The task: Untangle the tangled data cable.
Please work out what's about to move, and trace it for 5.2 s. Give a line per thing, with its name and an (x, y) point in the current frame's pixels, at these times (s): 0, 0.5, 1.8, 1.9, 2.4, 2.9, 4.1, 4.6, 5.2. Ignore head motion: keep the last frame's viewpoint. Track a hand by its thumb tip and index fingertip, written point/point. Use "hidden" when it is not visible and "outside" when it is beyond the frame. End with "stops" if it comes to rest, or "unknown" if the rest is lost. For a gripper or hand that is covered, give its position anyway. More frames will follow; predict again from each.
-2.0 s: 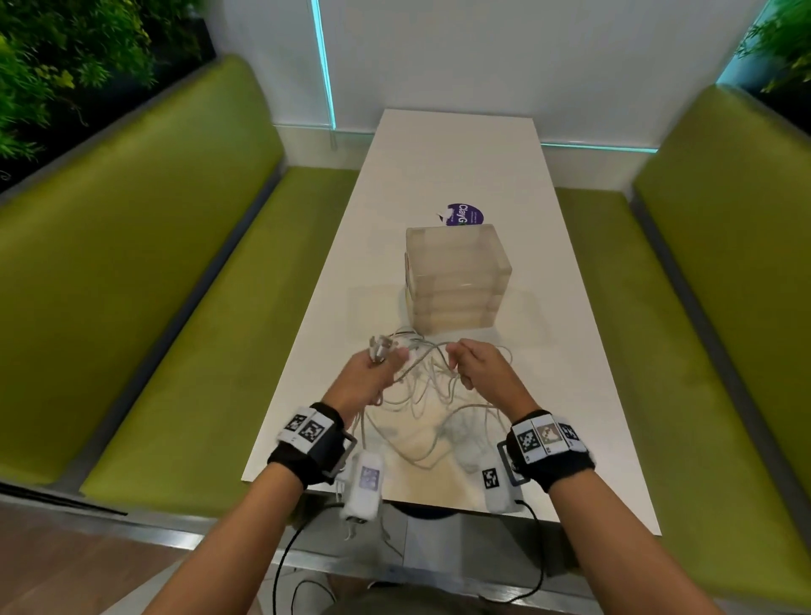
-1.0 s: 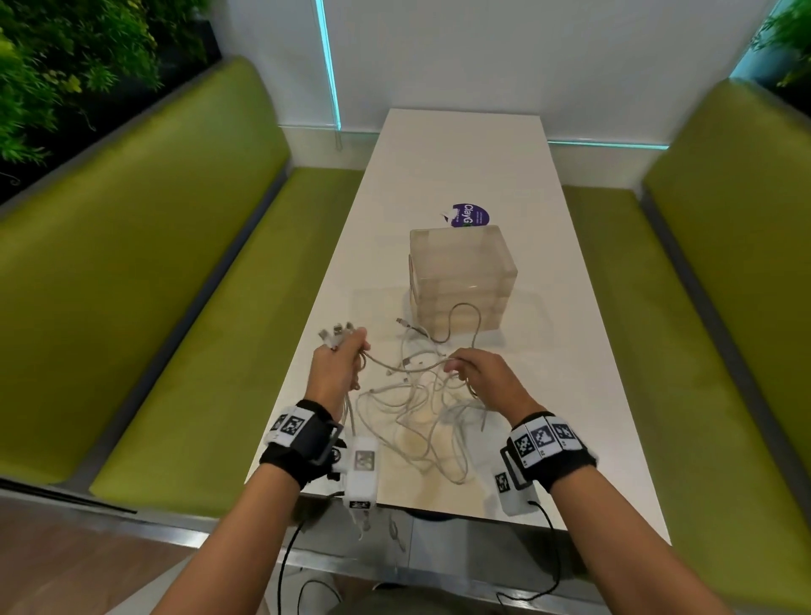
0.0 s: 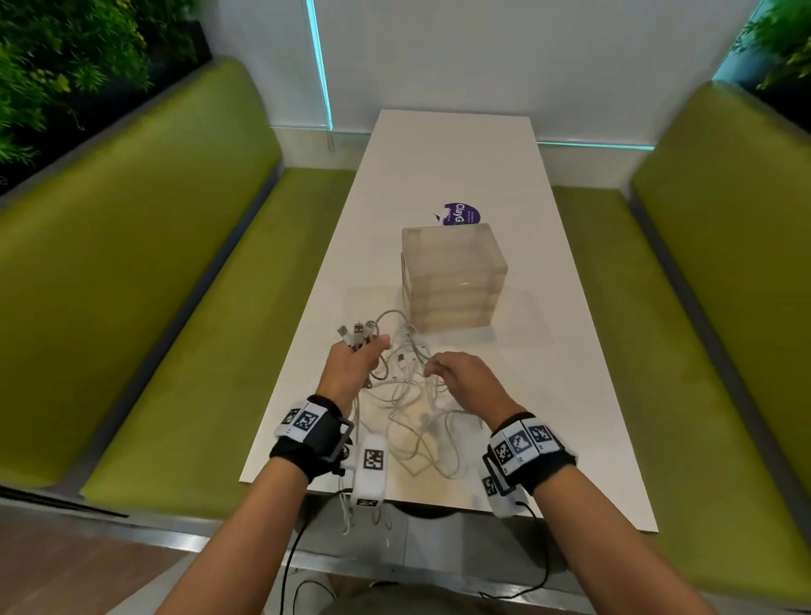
bundle of white data cables: (403, 391) (408, 387) (404, 385) (403, 387) (394, 387) (410, 388) (408, 412) (398, 404) (400, 416)
left hand: (385, 336)/(385, 349) (412, 341)/(406, 358) (418, 357)/(411, 366) (408, 361)/(398, 365) (356, 338)/(350, 348) (425, 352)/(414, 370) (409, 403)/(394, 417) (344, 358)/(355, 368) (350, 357)/(357, 372)
right hand: (432, 366)/(426, 376) (418, 360)/(410, 369) (413, 362)/(411, 367) (411, 362)/(411, 362) (450, 357)/(444, 362) (427, 353)/(422, 350) (409, 381)/(407, 377) (410, 456)/(405, 455) (414, 557)/(400, 512)

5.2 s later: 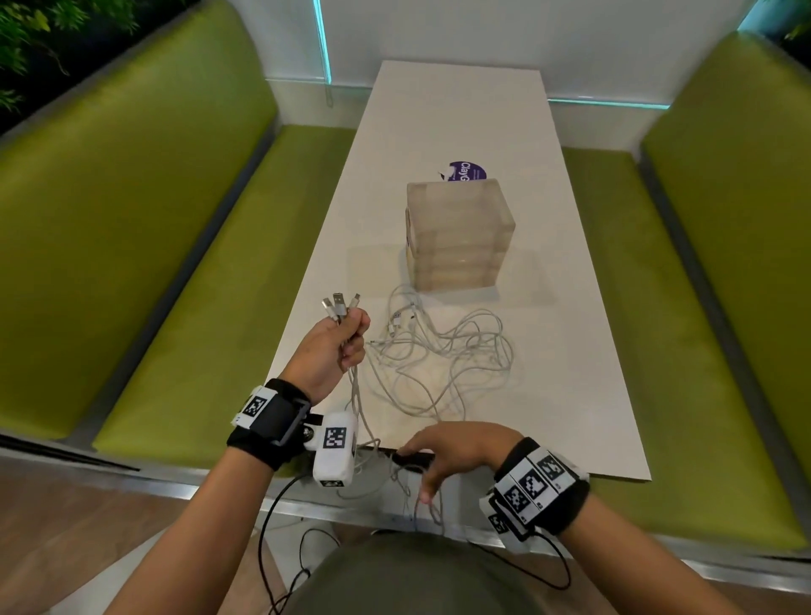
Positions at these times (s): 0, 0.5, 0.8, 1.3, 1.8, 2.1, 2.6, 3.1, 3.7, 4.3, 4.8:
bundle of white data cables: (405, 368) (399, 359) (394, 356) (394, 355) (403, 358) (401, 359) (400, 360) (404, 358) (404, 356) (407, 357) (399, 360)
left hand: (356, 310)/(364, 324) (357, 314)/(366, 332) (347, 310)/(357, 329) (349, 305)/(362, 321) (375, 294)/(401, 298) (372, 293)/(389, 309) (341, 285)/(356, 300) (383, 291)/(401, 313) (355, 278)/(379, 288) (412, 309)/(404, 328) (379, 295)/(382, 306)
right hand: (419, 498)/(405, 460) (404, 370)/(406, 358) (439, 344)/(435, 341) (435, 319)/(432, 323) (403, 332)/(393, 331) (394, 355)/(394, 346) (448, 311)/(447, 332) (426, 313)/(427, 332) (443, 308)/(442, 325) (413, 314)/(419, 318) (437, 311)/(428, 319)

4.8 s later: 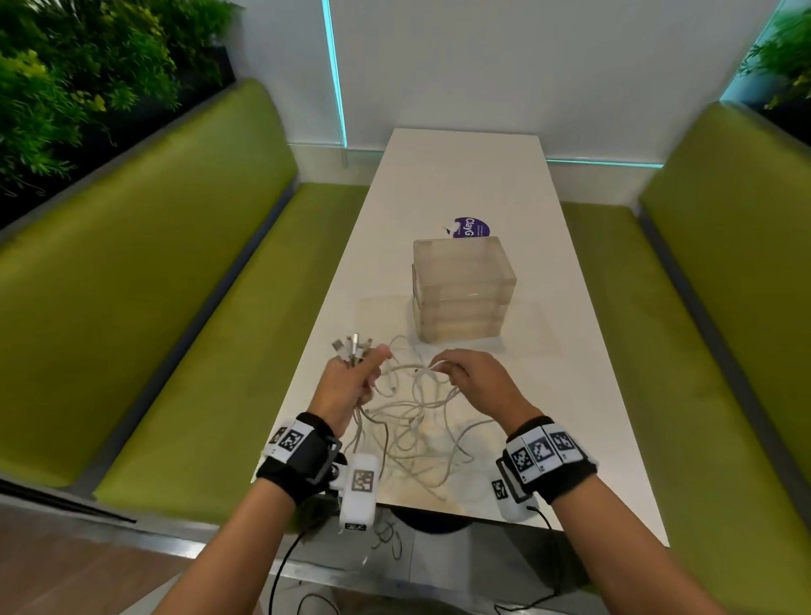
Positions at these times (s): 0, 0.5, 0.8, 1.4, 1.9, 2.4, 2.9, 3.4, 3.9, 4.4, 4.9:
bundle of white data cables: (403, 412) (405, 406) (404, 406) (413, 407) (401, 403) (413, 403) (409, 403) (400, 398) (400, 396) (405, 394) (407, 386)
left hand: (385, 347)/(388, 359) (393, 352)/(389, 365) (379, 346)/(379, 362) (425, 377)/(421, 378) (376, 339)/(376, 347) (427, 344)/(418, 364) (420, 350)/(416, 361) (389, 336)/(386, 341) (398, 337)/(392, 342) (397, 341)/(390, 348) (336, 316)/(327, 321)
right hand: (441, 364)/(432, 371) (441, 367)/(447, 375) (451, 364)/(449, 374) (429, 386)/(430, 385) (441, 362)/(443, 363) (424, 364)/(428, 362) (404, 367)/(416, 331) (416, 378)/(412, 368) (416, 361)/(420, 348) (443, 340)/(442, 337) (539, 356)/(533, 357)

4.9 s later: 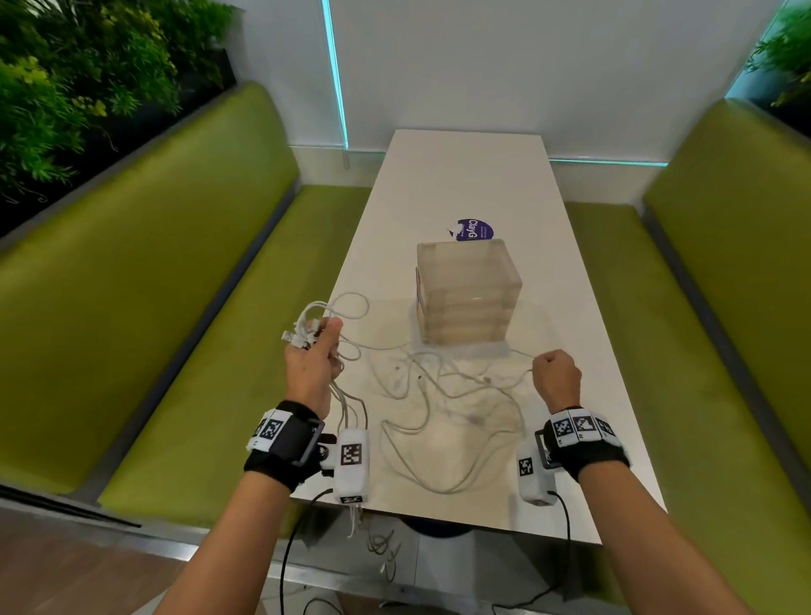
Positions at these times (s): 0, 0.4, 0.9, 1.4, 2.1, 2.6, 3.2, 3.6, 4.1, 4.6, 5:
bundle of white data cables: (412, 393) (409, 394) (396, 392) (410, 411) (400, 409) (406, 408) (408, 423) (408, 423) (394, 420) (379, 415) (378, 408)
left hand: (339, 324)/(330, 329) (355, 324)/(348, 331) (369, 331)/(361, 332) (430, 381)/(422, 385) (369, 328)/(396, 338) (369, 324)/(397, 334) (374, 334)/(400, 345) (369, 335)/(394, 348) (346, 336)/(369, 354) (352, 359)/(349, 362) (351, 358)/(366, 372)
right hand: (545, 361)/(539, 361) (482, 342)/(481, 330) (416, 340)/(415, 345) (402, 361)/(401, 365) (421, 401)/(412, 382) (380, 484)/(389, 502) (408, 574)/(403, 549) (427, 511)/(425, 510) (398, 484)/(403, 478) (427, 429)/(434, 418) (420, 387)/(421, 389)

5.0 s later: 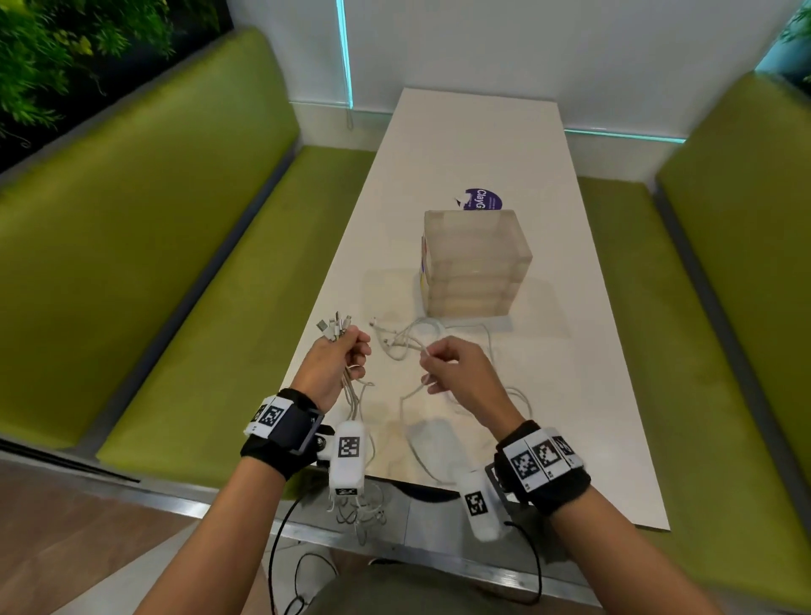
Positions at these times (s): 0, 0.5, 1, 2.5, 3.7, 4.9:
bundle of white data cables: (380, 378) (382, 386) (373, 377) (367, 358) (396, 369) (376, 381)
left hand: (354, 326)/(369, 341) (382, 326)/(400, 320) (343, 305)/(349, 310) (329, 293)/(348, 296) (412, 336)/(420, 333) (354, 305)/(369, 322)
right hand: (424, 359)/(425, 360) (404, 361)/(402, 372) (389, 413)/(378, 409) (445, 356)/(436, 373) (415, 343)/(419, 347) (434, 505)/(436, 508)

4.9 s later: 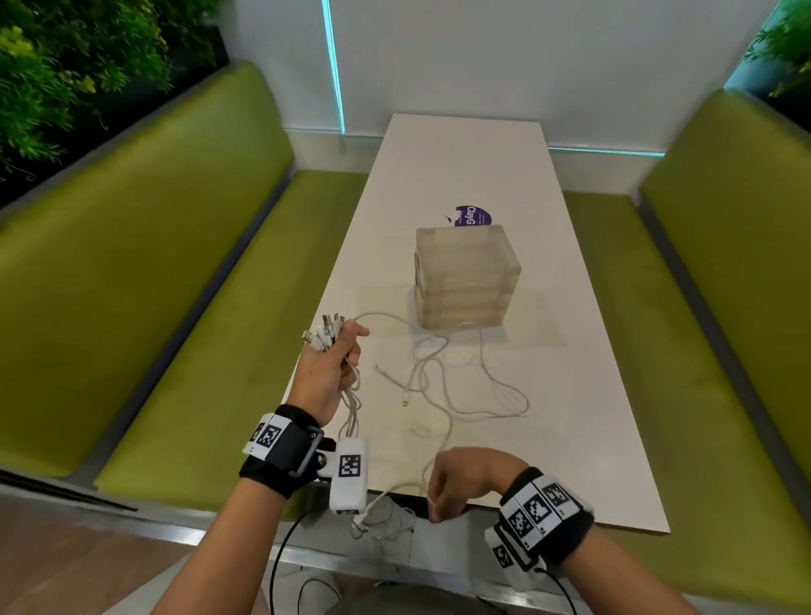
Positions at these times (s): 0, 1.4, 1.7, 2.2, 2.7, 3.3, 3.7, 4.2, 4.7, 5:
bundle of white data cables: (374, 393) (368, 405) (368, 403) (366, 401) (375, 399) (390, 403) (393, 389) (382, 392) (375, 383) (384, 389)
left hand: (350, 320)/(364, 336) (359, 316)/(373, 339) (366, 318)/(376, 341) (363, 324)/(371, 347) (375, 334)/(379, 343) (393, 342)/(402, 353) (385, 331)/(402, 340) (362, 322)/(386, 329) (323, 297)/(340, 313) (383, 330)/(400, 347)
right hand: (434, 515)/(437, 519) (438, 504)/(433, 492) (447, 442)/(428, 437) (443, 374)/(435, 357) (473, 345)/(471, 351) (470, 347)/(466, 357) (412, 381)/(399, 358) (404, 397)/(389, 388) (432, 456)/(441, 467) (440, 340)/(430, 365)

